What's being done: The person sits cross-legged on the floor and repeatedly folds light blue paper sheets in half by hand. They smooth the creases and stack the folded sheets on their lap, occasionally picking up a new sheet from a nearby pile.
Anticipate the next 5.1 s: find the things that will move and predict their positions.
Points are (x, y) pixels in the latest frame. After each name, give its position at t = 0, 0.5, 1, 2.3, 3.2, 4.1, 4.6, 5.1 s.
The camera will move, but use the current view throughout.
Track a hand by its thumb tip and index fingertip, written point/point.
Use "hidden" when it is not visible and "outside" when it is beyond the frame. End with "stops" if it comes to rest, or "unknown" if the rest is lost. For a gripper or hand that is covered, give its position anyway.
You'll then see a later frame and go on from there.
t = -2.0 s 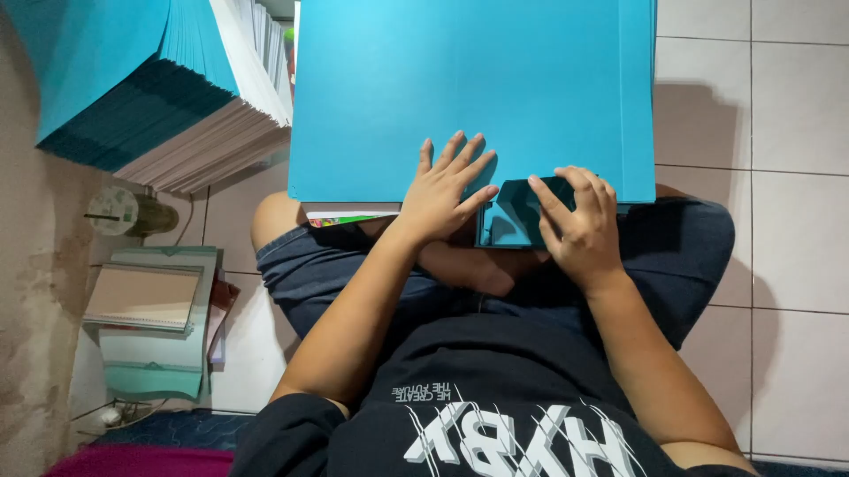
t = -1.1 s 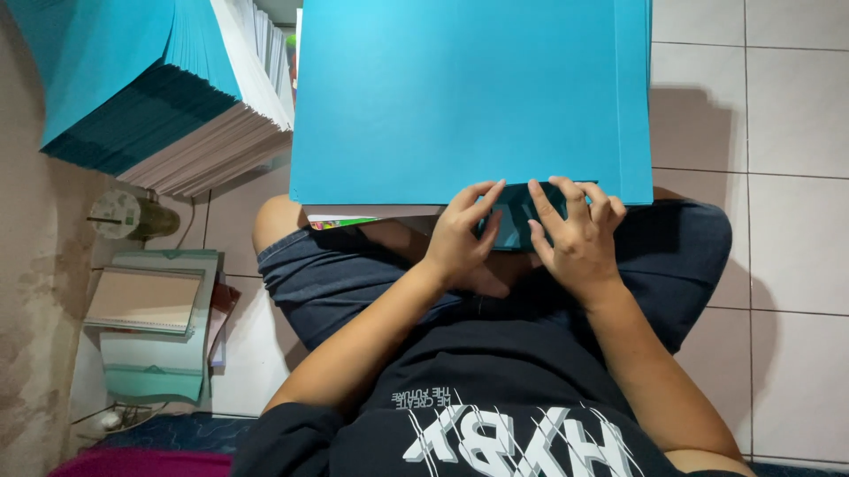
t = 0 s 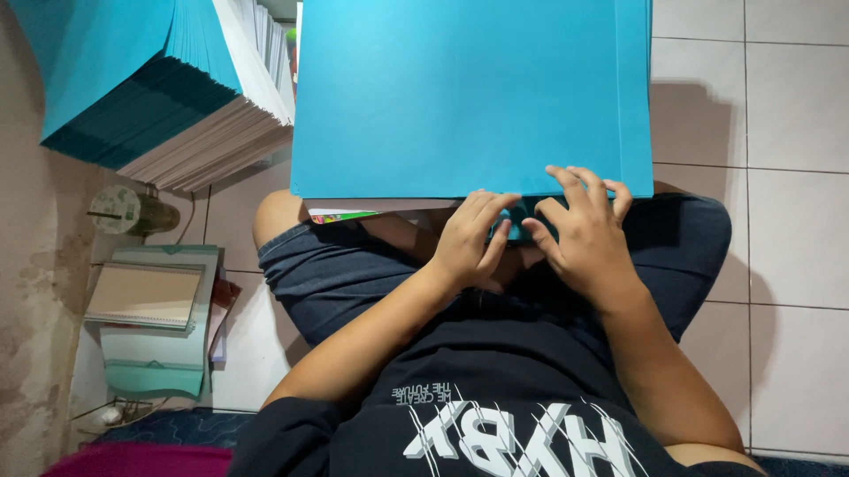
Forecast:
light blue paper folder sheet: (474, 80) (476, 77) (478, 79) (348, 99) (347, 98) (347, 101) (476, 165) (467, 92)
left hand: (506, 222)/(519, 195) (521, 196)/(528, 167) (520, 199)/(527, 169) (477, 212)/(493, 176) (476, 211)/(493, 178) (480, 212)/(498, 174) (488, 323)/(510, 309) (325, 74)/(321, 64)
right hand: (525, 223)/(543, 211) (523, 222)/(532, 179) (538, 197)/(560, 148) (524, 185)/(523, 150) (496, 158)/(505, 113) (511, 160)/(507, 127) (629, 148)/(623, 130) (575, 105)/(608, 64)

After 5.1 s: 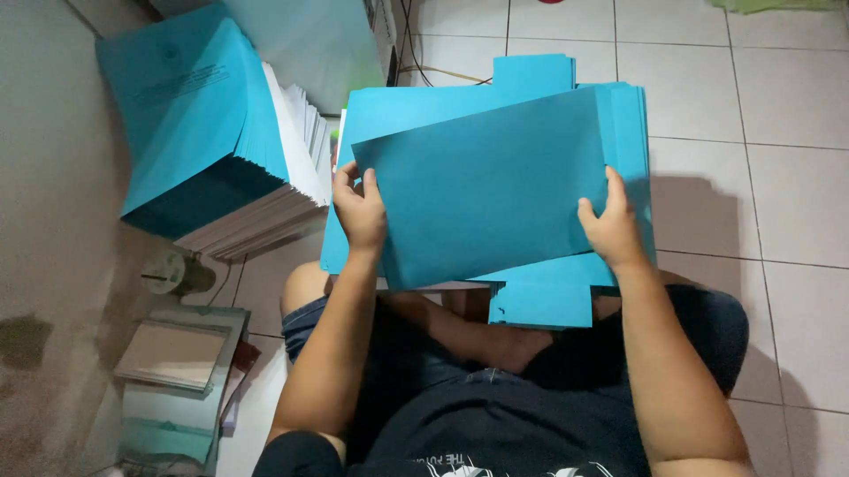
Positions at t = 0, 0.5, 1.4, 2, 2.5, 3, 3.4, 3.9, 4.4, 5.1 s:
light blue paper folder sheet: (484, 189) (474, 201) (477, 202) (478, 205) (474, 197) (470, 202) (468, 195) (177, 99) (156, 117) (159, 113)
left hand: (365, 173)/(361, 165) (489, 253)/(459, 204) (434, 185)/(412, 156) (460, 181)/(457, 151) (442, 224)/(433, 186) (407, 272)/(417, 256) (355, 258)/(348, 239) (90, 181)/(111, 177) (139, 188)/(119, 182) (148, 190)/(127, 185)
right hand: (581, 203)/(610, 170) (548, 209)/(558, 177) (459, 174)/(466, 138) (523, 199)/(549, 163) (538, 188)/(557, 156) (631, 201)/(620, 192) (623, 224)/(665, 189) (268, 125)/(247, 66) (209, 168)/(226, 127) (218, 163)/(232, 129)

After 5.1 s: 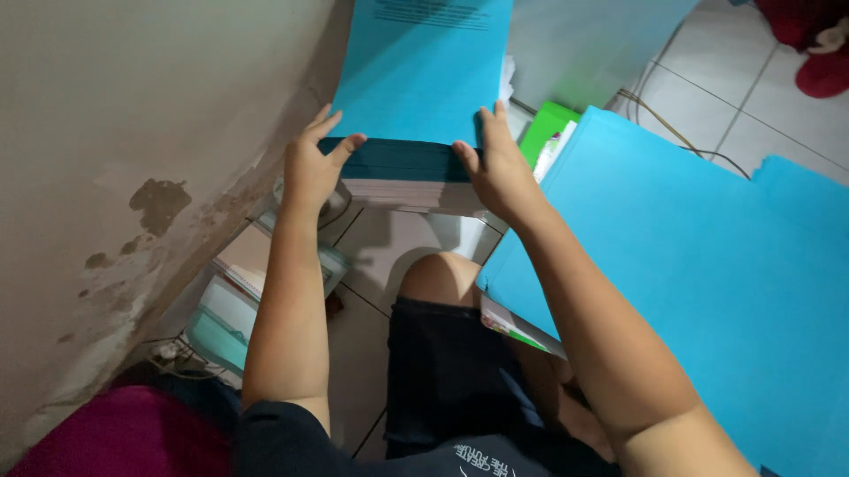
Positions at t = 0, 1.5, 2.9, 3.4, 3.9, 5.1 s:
light blue paper folder sheet: (424, 56) (448, 71) stops
light blue paper folder sheet: (703, 278) (685, 284) (666, 282) (674, 289) (681, 286) (648, 263)
left hand: (370, 134)/(341, 112) (644, 433)/(700, 384) (689, 427)/(699, 390) (669, 410)/(688, 400) (660, 379)/(671, 377) (664, 402)/(681, 367)
right hand: (456, 143)/(482, 108) outside/(728, 458) (722, 410)/(765, 385) (709, 436)/(709, 400) (731, 444)/(719, 405) (696, 384)/(734, 360)

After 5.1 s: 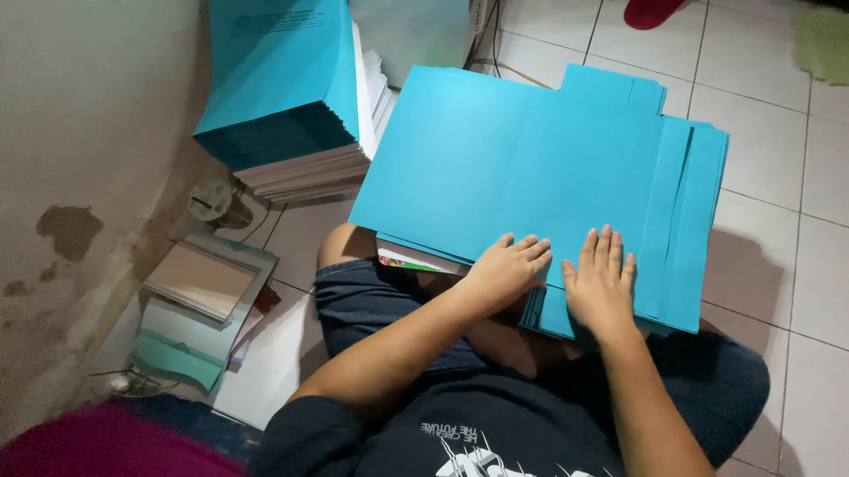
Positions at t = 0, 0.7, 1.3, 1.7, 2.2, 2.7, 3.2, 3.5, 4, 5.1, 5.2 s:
light blue paper folder sheet: (524, 186) (518, 189) (508, 182) (506, 181) (501, 176) (504, 174) (499, 176) (500, 181) (571, 213) (541, 197) (538, 197)
left hand: (547, 285)/(553, 253) (541, 278)/(556, 259) (572, 292)/(597, 271) (571, 299)/(601, 282) (577, 299)/(604, 279) (573, 296)/(602, 275) (574, 297)/(604, 276) (573, 340)/(606, 273) (591, 351)/(615, 347) (482, 161)/(455, 129) (457, 119)/(431, 99)
right hand: (564, 262)/(592, 235) (571, 289)/(556, 258) (636, 288)/(642, 253) (611, 270)/(622, 238) (605, 245)/(625, 215) (613, 214)/(634, 186) (628, 151)/(646, 126) (629, 163)/(647, 136) (720, 242)/(720, 224) (626, 199)/(647, 174) (626, 196)/(655, 169)

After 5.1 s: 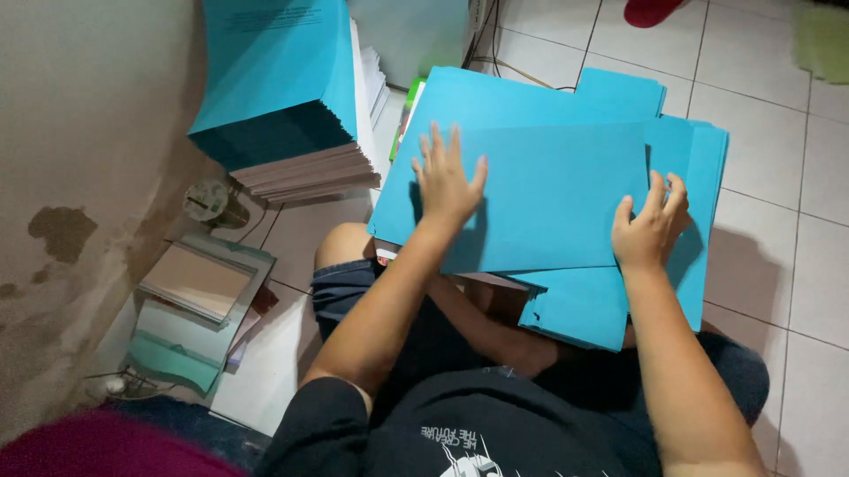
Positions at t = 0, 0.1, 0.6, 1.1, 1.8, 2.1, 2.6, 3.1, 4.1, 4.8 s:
light blue paper folder sheet: (544, 199) (541, 198) (536, 203) (534, 203) (543, 207) (544, 206) (545, 202) (540, 205) (376, 72) (249, 67)
left hand: (485, 162)/(457, 129) (459, 120)/(432, 99) (513, 209)/(504, 179) (501, 184)/(480, 149) (489, 199)/(466, 161) (484, 223)/(462, 185) (510, 176)/(513, 146) (490, 287)/(489, 230) (260, 137)/(260, 175) (190, 111)/(197, 102)
right hand: (630, 201)/(651, 176) (630, 198)/(660, 170) (614, 204)/(628, 187) (567, 187)/(583, 155) (611, 209)/(630, 180) (612, 211)/(632, 181) (532, 174)/(539, 143) (615, 221)/(638, 197) (451, 147)/(482, 80) (291, 92)/(312, 65)

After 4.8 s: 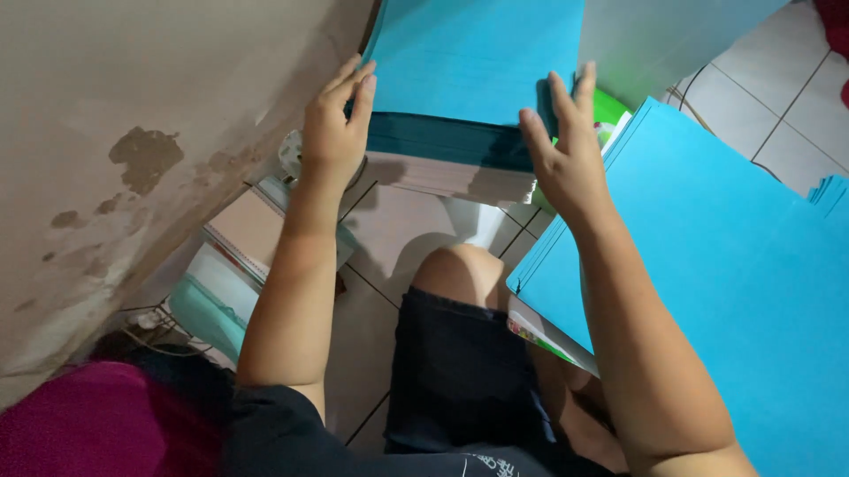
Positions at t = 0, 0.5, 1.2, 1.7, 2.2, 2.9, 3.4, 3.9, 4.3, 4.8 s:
light blue paper folder sheet: (471, 46) (468, 41) (510, 57) stops
light blue paper folder sheet: (736, 285) (736, 285) (736, 285) (736, 285) (657, 246) (663, 245) (657, 248) (658, 260) (682, 239) (562, 203)
left hand: (370, 81)/(375, 63) (403, 101)/(367, 57) (565, 321)/(598, 301) (668, 463)/(739, 416) (663, 454)/(737, 410) (695, 443)/(739, 423) (708, 446)/(740, 412) (699, 418)/(722, 407) (770, 406)/(783, 413) (654, 402)/(704, 385)
right hand: (524, 112)/(552, 73) (511, 119)/(538, 79) (701, 377)/(720, 322) outside/(759, 470) outside/(757, 464) (709, 435)/(767, 423) (739, 422)/(803, 415) (745, 469)/(767, 435) (772, 460)/(775, 420) outside/(833, 446)

